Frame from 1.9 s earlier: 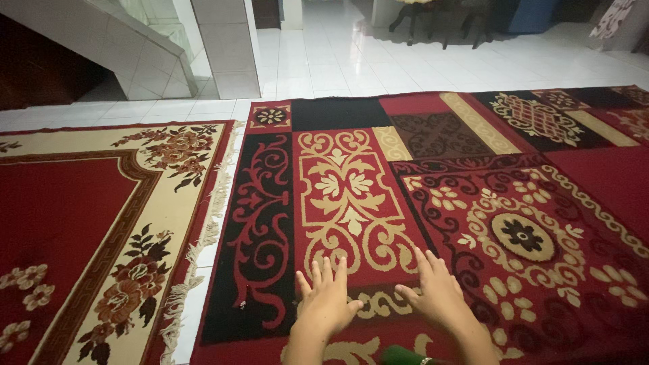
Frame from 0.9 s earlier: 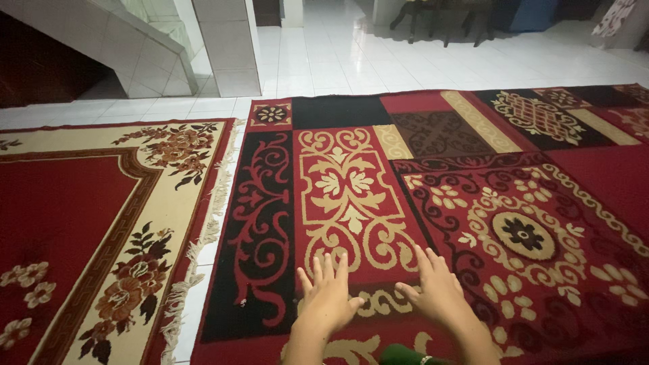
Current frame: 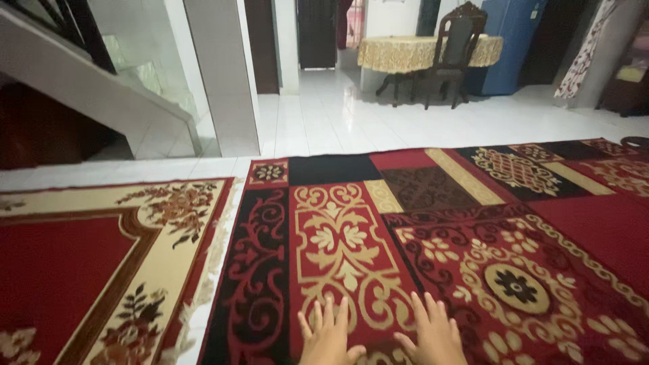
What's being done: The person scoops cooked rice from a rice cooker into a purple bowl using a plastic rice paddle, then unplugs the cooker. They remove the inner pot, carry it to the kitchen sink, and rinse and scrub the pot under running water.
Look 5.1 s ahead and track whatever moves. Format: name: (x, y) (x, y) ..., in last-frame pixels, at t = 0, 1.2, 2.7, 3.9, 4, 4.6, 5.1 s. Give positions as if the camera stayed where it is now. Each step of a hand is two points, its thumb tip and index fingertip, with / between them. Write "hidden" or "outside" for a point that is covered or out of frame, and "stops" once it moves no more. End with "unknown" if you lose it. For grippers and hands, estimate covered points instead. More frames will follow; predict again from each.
right hand: (398, 340)/(415, 293) (458, 121)/(470, 95) (453, 25)/(466, 15) (501, 20)/(510, 14) (505, 20)/(514, 14) (527, 19)/(533, 13) (520, 19)/(524, 14)

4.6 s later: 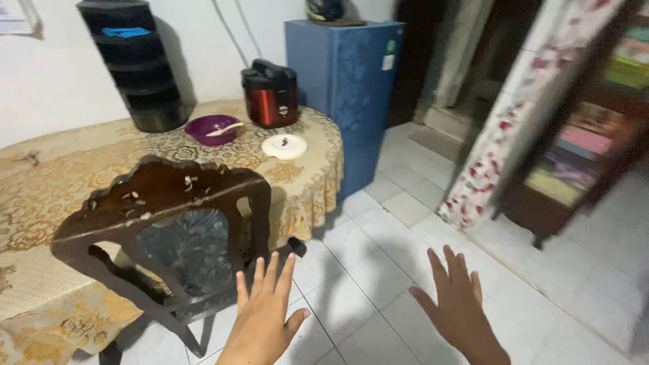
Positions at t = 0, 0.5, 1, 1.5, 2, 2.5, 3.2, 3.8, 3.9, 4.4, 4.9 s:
black rice cooker lid with metal lining: (269, 74) (269, 74) (269, 74) (269, 74) (269, 74) (269, 70) (260, 43) (247, 41) stops
left hand: (303, 316)/(288, 256) (325, 178)/(311, 148) (322, 120)/(306, 98) (302, 105)/(283, 88) (290, 105)/(269, 89) (296, 96)/(277, 84) (282, 116)/(259, 108) (280, 120)/(257, 110) (279, 118)/(257, 108) (269, 80)/(252, 64) (261, 62)/(243, 46)
right hand: (411, 290)/(430, 249) (372, 166)/(380, 142) (347, 109)/(345, 91) (308, 82)/(299, 67) (281, 79)/(268, 67) (281, 83)/(269, 79) (250, 26)/(243, 29) (237, 7)/(236, 12) (236, 6)/(235, 12) outside outside

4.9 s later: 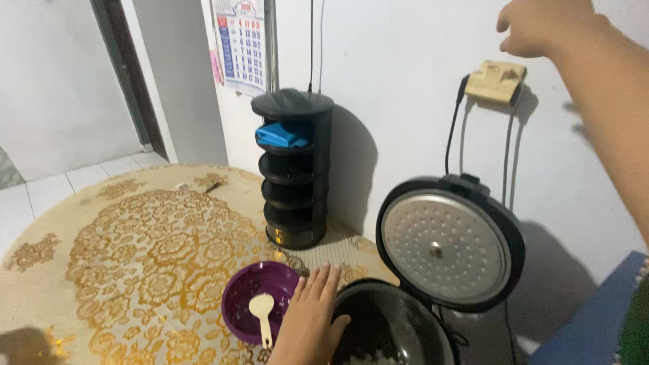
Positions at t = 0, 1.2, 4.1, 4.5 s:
black power plug with cord: (463, 87) (464, 89) (481, 82) (482, 82)
left hand: (346, 322)/(334, 266) (328, 292)/(321, 276) unknown
right hand: (513, 50)/(508, 24) (477, 85)/(481, 77) (490, 78)/(493, 79) (486, 78)/(489, 74)

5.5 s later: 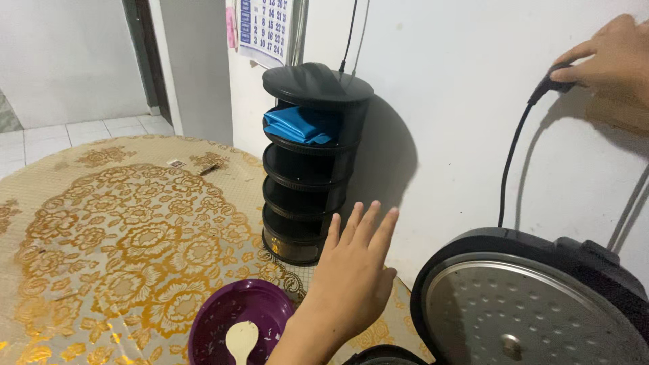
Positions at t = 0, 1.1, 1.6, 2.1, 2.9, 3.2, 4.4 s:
purple plastic bowl: (243, 327) (243, 327) (243, 327) (243, 327) (249, 336) (244, 346) outside
cream plastic rice paddle: (241, 344) (241, 344) (241, 344) (241, 344) (247, 347) (245, 347) outside
black power plug with cord: (555, 80) (337, 233) hidden hidden outside stops
left hand: (391, 274)/(391, 211) outside outside outside outside/(214, 356) outside/(214, 353) outside
right hand: (554, 82)/(561, 74) (332, 263)/(341, 243) outside outside outside outside outside

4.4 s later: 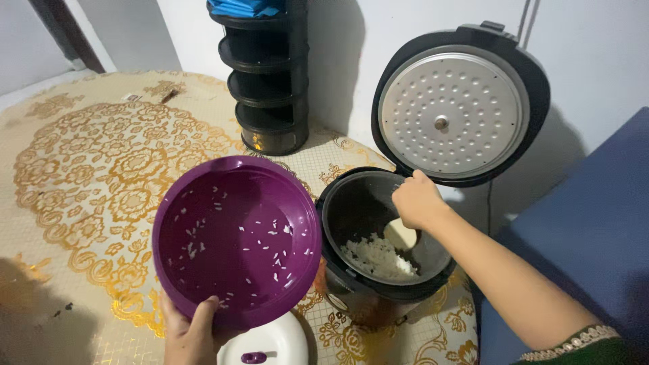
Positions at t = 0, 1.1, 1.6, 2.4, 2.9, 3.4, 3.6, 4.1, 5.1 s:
purple plastic bowl: (237, 241) (249, 209) (231, 203) (296, 199) (325, 212) (319, 209) (311, 206) (261, 207) (255, 215)
cream plastic rice paddle: (402, 232) (367, 241) (361, 237) (375, 174) (350, 156) (304, 198) (308, 202) (388, 196) (374, 218)
left hand: (213, 297)/(175, 271) (228, 252)/(187, 215) (211, 253)/(163, 213) (267, 243)/(222, 198) (285, 248)/(263, 219) (277, 245)/(251, 216) (274, 246)/(247, 218) (232, 247)/(205, 221) (232, 247)/(201, 218)
right hand: (413, 213)/(413, 210) (391, 233)/(389, 230) (383, 232)/(380, 231) (417, 164)/(414, 167) (390, 149)/(398, 148) (356, 178)/(359, 179) (353, 180)/(359, 182) (423, 184)/(421, 184) (390, 213)/(391, 211)

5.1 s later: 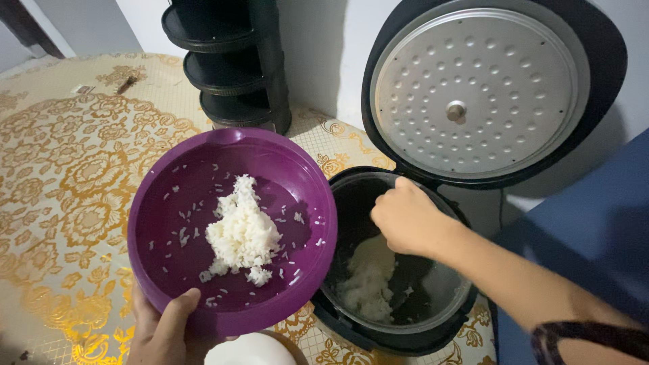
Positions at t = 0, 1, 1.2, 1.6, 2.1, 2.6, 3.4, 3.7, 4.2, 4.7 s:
purple plastic bowl: (232, 230) (202, 229) (172, 225) (247, 233) (269, 241) (218, 232) (218, 219) (226, 216) (233, 219) (234, 224)
cream plastic rice paddle: (374, 257) (371, 267) (378, 253) (386, 192) (301, 182) (388, 221) (346, 219) (361, 259) (353, 234) (386, 228)
left hand: (192, 298)/(152, 258) (164, 304)/(122, 259) (140, 304)/(74, 261) (204, 293)/(154, 255) (223, 299)/(202, 268) (185, 294)/(148, 264) (192, 284)/(156, 246) (214, 290)/(182, 259) (196, 284)/(166, 246) (195, 290)/(155, 248)
right hand: (393, 226)/(394, 222) (395, 246)/(390, 245) (405, 232)/(404, 231) (435, 170)/(429, 171) (373, 178)/(381, 167) (429, 198)/(429, 198) (367, 211)/(371, 214) (376, 237)/(380, 238) (375, 225)/(380, 228) (402, 210)/(404, 208)

